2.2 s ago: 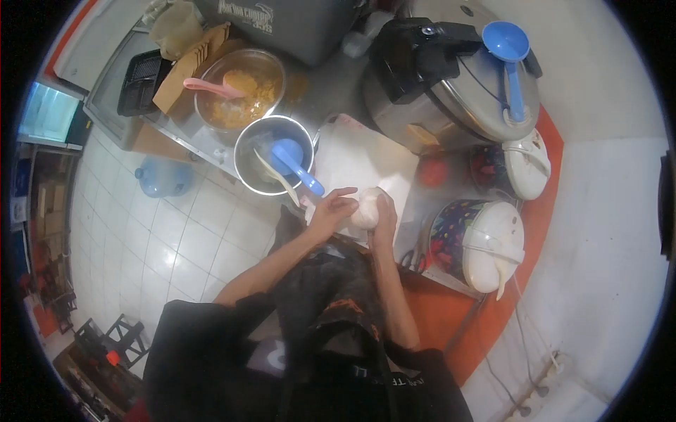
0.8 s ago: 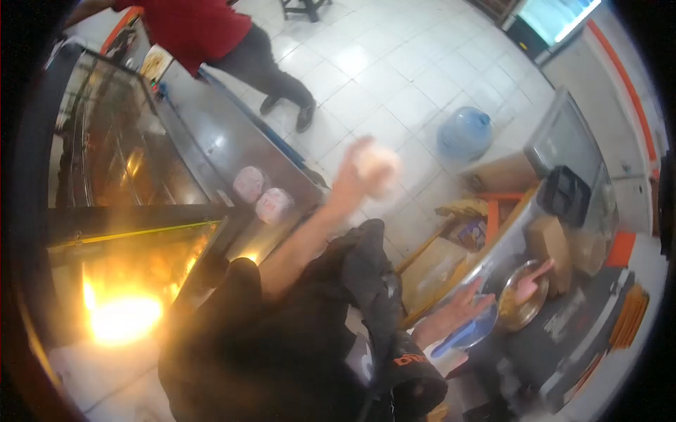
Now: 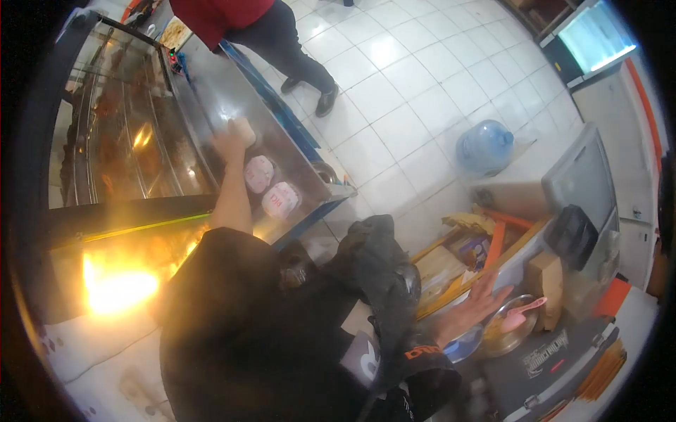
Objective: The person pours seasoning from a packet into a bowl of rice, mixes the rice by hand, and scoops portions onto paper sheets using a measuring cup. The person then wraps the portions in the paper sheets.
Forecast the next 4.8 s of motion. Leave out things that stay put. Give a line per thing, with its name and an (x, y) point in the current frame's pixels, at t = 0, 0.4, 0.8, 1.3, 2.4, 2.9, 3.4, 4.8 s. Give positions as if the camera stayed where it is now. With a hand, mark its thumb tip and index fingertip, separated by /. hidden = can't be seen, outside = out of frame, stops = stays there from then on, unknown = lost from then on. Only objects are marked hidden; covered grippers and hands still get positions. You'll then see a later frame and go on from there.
pink measuring scoop: (515, 316) (515, 316) (515, 316) (514, 316) (449, 391) (373, 391) (396, 363) (506, 326)
orange rice mound: (513, 322) (513, 322) (513, 322) (511, 323) (449, 397) (380, 396) hidden (398, 366)
left hand: (235, 121)/(221, 130) (253, 132)/(241, 119) (385, 134)/(385, 105) (519, 314)/(523, 314) (468, 376)/(476, 382) (370, 387)/(388, 377) (384, 342)/(401, 346) (388, 334)/(385, 338)
right hand: (490, 300)/(509, 286) (489, 338)/(505, 324) (471, 377)/(483, 379) (451, 406)/(454, 412) (461, 388)/(469, 381) (367, 404)/(374, 398) (388, 373)/(394, 381) (499, 349)/(505, 351)

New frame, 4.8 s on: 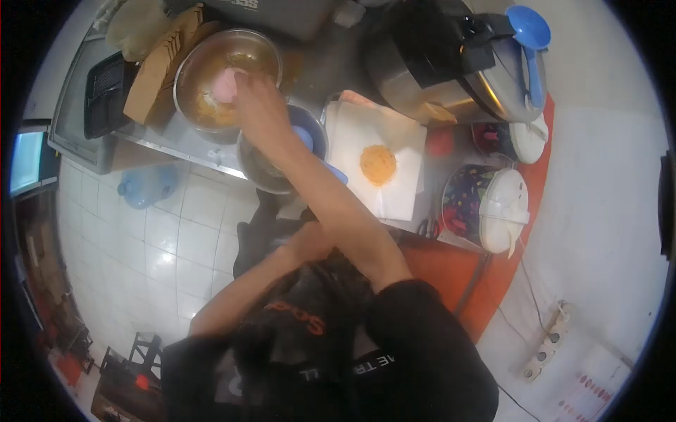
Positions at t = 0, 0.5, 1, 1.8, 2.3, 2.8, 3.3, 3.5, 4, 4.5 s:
white wrapping paper sheet: (375, 161) (375, 161) (384, 165) (387, 169) (383, 171) (380, 160) (379, 158) (381, 162) (375, 160) (373, 160)
left hand: (328, 246)/(338, 236) (359, 219)/(365, 207) (368, 212)/(366, 208) (387, 209)/(384, 197) (358, 222)/(363, 214) (349, 192)/(342, 191) (344, 194)/(335, 189) (381, 225)/(379, 212) (391, 206)/(396, 180) (388, 209)/(397, 186)
right hand: (242, 96)/(239, 80) (399, 218)/(401, 206) (408, 217)/(407, 210) (412, 204)/(414, 201) (408, 224)/(408, 217) (419, 184)/(417, 179) (414, 171)/(416, 169) (412, 169)/(415, 166) (409, 150)/(410, 141) (387, 143)/(387, 137)

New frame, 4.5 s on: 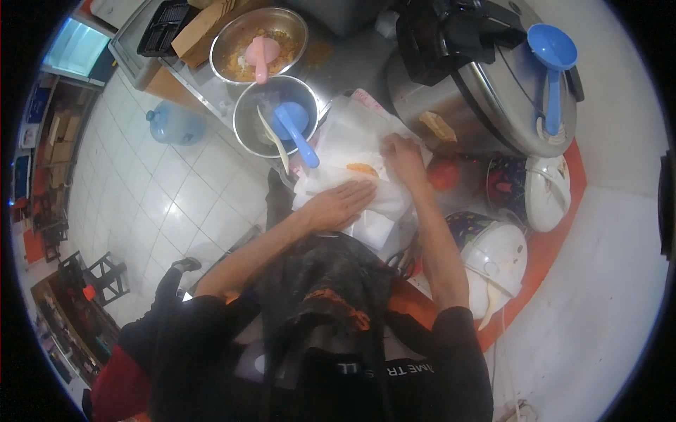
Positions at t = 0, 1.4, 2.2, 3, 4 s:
white wrapping paper sheet: (362, 164) (365, 190) (366, 190) (366, 190) (346, 183)
left hand: (356, 216)/(373, 193) (350, 199)/(363, 185) (351, 197)/(362, 186) (350, 196)/(359, 186) (321, 180)/(310, 166)
right hand: (383, 151)/(385, 145) (409, 179)/(424, 179) (400, 210)/(417, 197) (428, 193)/(434, 187) (355, 192)/(355, 180)

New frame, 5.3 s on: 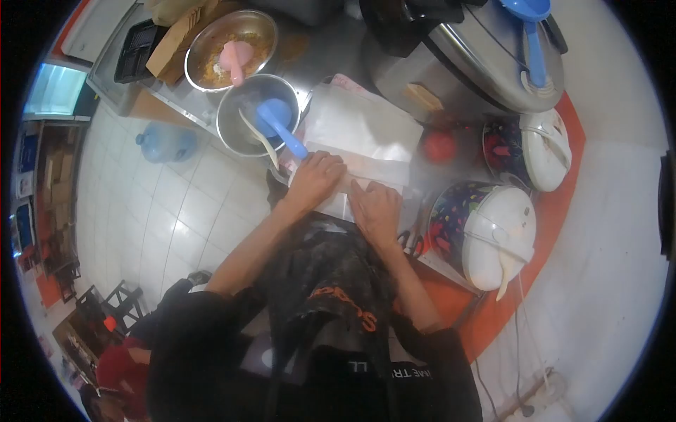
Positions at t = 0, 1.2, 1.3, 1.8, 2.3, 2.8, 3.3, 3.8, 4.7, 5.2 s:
white wrapping paper sheet: (352, 175) (349, 173) (349, 172) (352, 169) (350, 172) (349, 172) (341, 172) (340, 169) (365, 192) (289, 212)
left hand: (338, 177)/(344, 167) (316, 191)/(324, 179) (316, 188)/(324, 177) (327, 168)/(330, 148) (321, 176)/(325, 170) (324, 168)/(328, 163) (324, 168)/(324, 162) (322, 169)/(323, 164) (344, 196)/(347, 185) (261, 232)/(271, 211)
right hand: (353, 200)/(357, 183) (380, 199)/(377, 182) (381, 197)/(376, 183) (376, 171)/(379, 162) (378, 192)/(373, 175) (351, 171)/(372, 166) (327, 155)/(353, 166) (330, 154)/(359, 162) (388, 173)/(369, 163) (287, 196)/(289, 182)

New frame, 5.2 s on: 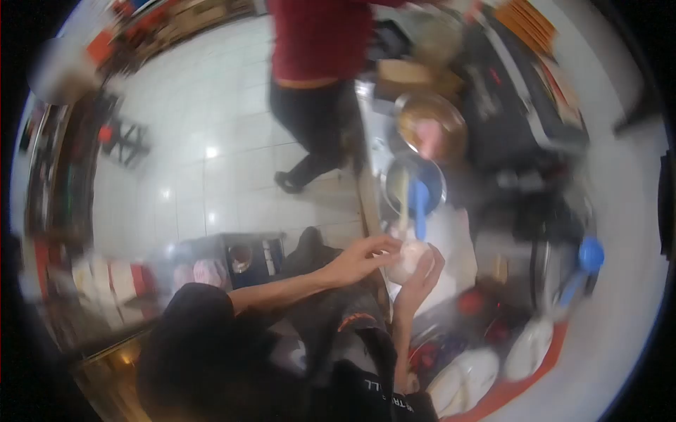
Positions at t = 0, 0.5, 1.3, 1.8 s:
white wrapping paper sheet: (407, 261) (230, 221) (150, 284) (139, 280)
left hand: (395, 256)/(402, 250) (210, 227)/(234, 214) (215, 320)/(222, 312) (204, 302)/(208, 294)
right hand: (430, 254)/(426, 247) (216, 214)/(228, 199) (145, 291)/(148, 281) (129, 238)/(132, 233)

